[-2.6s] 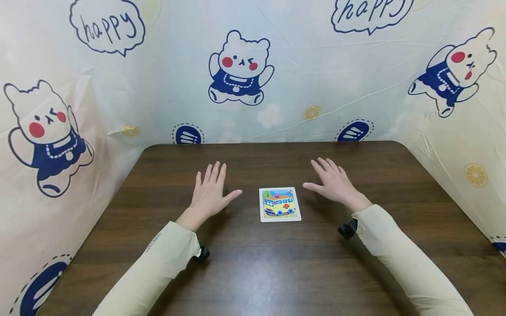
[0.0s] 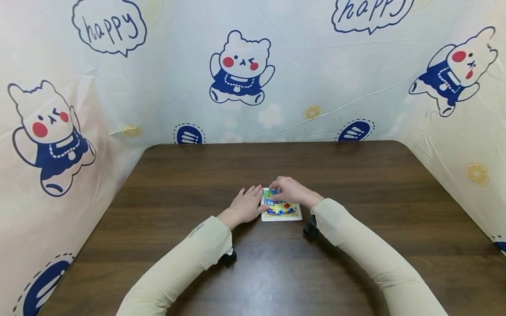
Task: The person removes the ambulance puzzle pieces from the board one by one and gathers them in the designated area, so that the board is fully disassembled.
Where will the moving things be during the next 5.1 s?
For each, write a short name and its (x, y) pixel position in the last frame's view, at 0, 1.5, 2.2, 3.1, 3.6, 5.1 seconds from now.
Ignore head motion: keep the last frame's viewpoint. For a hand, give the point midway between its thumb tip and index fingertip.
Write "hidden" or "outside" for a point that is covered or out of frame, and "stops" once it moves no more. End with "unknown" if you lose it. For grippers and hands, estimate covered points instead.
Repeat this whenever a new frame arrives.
green corner puzzle piece: (269, 194) (269, 193) (269, 193) (276, 188) (294, 186) (305, 192)
right hand: (263, 195) (262, 192) (263, 192) (272, 188) (290, 185) (301, 189)

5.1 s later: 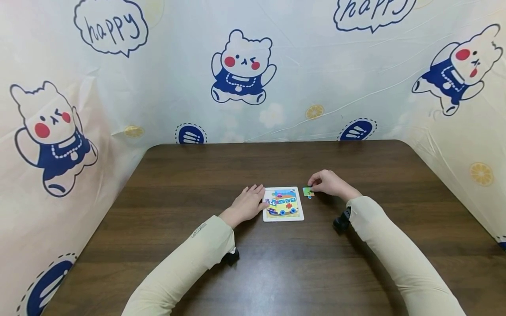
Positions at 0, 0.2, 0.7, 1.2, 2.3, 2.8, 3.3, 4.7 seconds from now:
right hand: (303, 189) (301, 186) (291, 182) (278, 185) (268, 198) (267, 199) (271, 195) (272, 196)

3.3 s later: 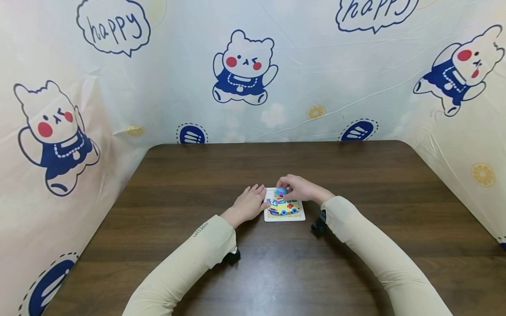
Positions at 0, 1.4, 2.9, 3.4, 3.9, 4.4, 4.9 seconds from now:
blue edge puzzle piece with red siren: (281, 192) (281, 193) (305, 186) (316, 186) (323, 189) stops
right hand: (273, 195) (274, 196) (299, 187) (310, 188) (317, 190) stops

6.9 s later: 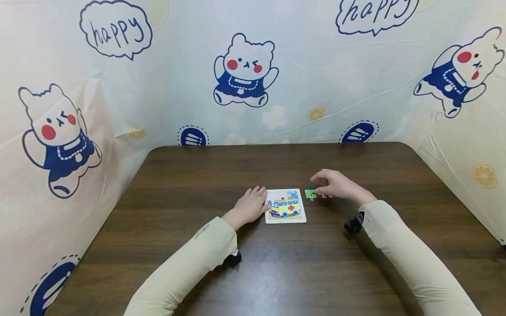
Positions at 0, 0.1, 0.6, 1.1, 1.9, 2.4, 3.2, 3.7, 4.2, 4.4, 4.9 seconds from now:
right hand: (306, 186) (304, 187) (293, 192) (286, 198) (282, 202) (283, 202) (282, 198) stops

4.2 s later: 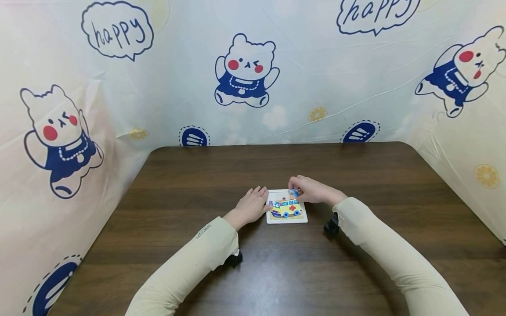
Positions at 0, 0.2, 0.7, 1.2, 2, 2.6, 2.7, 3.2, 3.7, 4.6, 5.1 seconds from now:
blue and orange corner puzzle piece: (294, 194) (294, 194) (294, 193) (301, 189) (328, 182) (342, 187) (343, 187) (344, 191) stops
right hand: (285, 196) (285, 196) (286, 196) (294, 189) (321, 183) (336, 187) (337, 188) (338, 191) (337, 192) (326, 183) (308, 182)

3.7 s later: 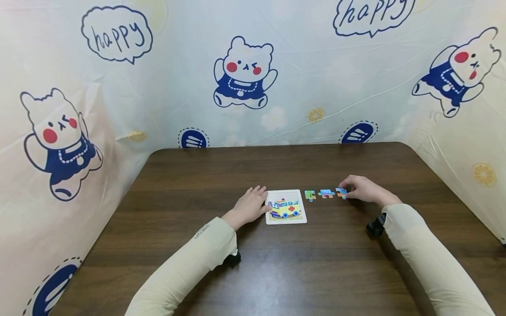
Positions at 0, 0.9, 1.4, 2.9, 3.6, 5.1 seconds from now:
right hand: (336, 193) (324, 183) (306, 182) (268, 206) (267, 206) (269, 203)

